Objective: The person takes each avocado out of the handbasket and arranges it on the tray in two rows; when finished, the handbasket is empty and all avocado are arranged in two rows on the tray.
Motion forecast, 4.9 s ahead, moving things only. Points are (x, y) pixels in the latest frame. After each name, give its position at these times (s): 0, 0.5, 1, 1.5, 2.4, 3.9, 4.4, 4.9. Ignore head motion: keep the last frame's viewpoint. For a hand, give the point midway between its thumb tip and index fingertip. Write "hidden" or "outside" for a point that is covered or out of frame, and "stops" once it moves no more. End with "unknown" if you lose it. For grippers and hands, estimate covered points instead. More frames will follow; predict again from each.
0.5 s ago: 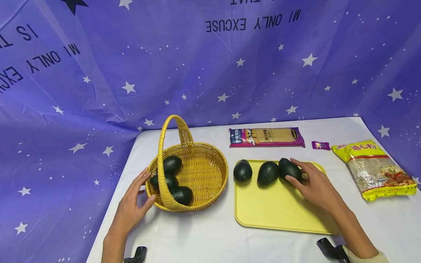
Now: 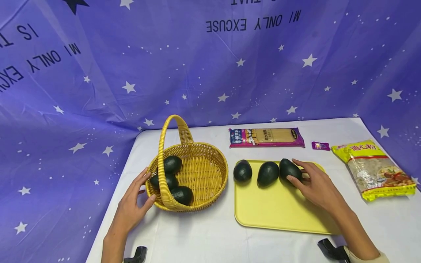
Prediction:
right hand: (291, 170) (292, 168) (293, 165) (287, 166) (264, 169) (219, 182) (202, 188) (196, 191)

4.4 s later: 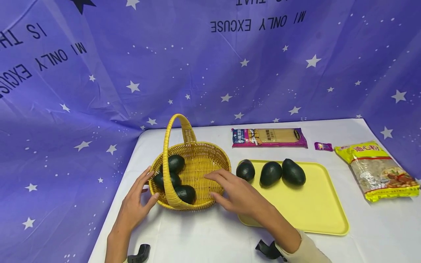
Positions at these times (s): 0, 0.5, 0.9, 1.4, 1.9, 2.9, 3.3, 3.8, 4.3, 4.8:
right hand: (206, 186) (199, 189) (197, 190) (194, 191) (190, 191) (182, 192) (179, 192) (176, 192) (175, 194) (177, 195)

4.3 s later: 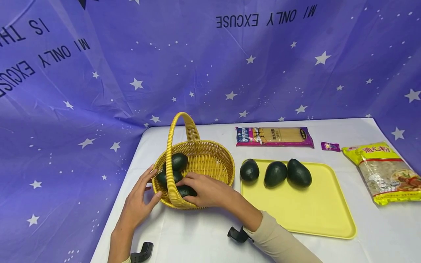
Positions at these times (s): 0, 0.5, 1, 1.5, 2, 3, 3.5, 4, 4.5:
dark green avocado: (187, 192) (187, 192) (187, 190) (187, 190) (188, 188) (198, 181) (205, 180) (213, 179) (219, 178)
right hand: (178, 194) (180, 195) (181, 192) (180, 191) (182, 189) (192, 182) (200, 181) (208, 180) (212, 179)

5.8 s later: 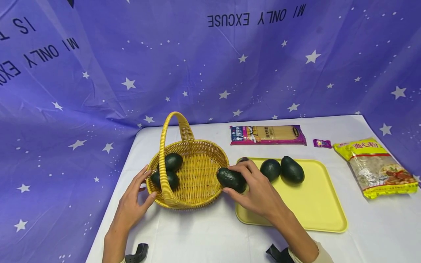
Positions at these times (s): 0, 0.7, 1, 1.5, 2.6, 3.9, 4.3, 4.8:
dark green avocado: (231, 180) (240, 183) (242, 186) (246, 191) (248, 197) (247, 196) (247, 194) (251, 189)
right hand: (226, 181) (235, 184) (237, 187) (241, 191) (242, 196) (245, 195) (239, 191) (225, 192)

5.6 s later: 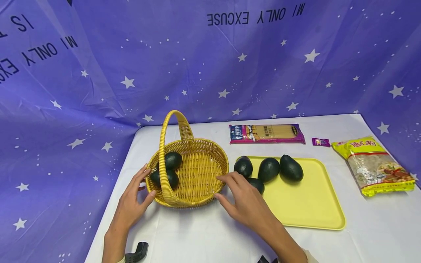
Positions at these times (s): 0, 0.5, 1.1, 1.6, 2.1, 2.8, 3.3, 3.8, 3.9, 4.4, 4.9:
right hand: (215, 188) (208, 184) (201, 183) (195, 184) (190, 184) (182, 183) (178, 182) (174, 180) (174, 179) (169, 178) (167, 177)

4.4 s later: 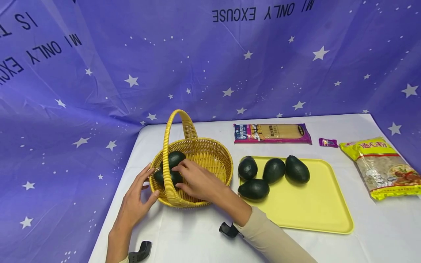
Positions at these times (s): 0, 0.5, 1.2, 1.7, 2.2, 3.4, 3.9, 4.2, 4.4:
dark green avocado: (168, 178) (168, 178) (167, 177) (168, 179) (171, 181) (182, 176) (186, 175) (190, 176) (193, 176)
right hand: (173, 178) (171, 177) (169, 178) (168, 180) (170, 182) (181, 180) (183, 178) (187, 178) (189, 178)

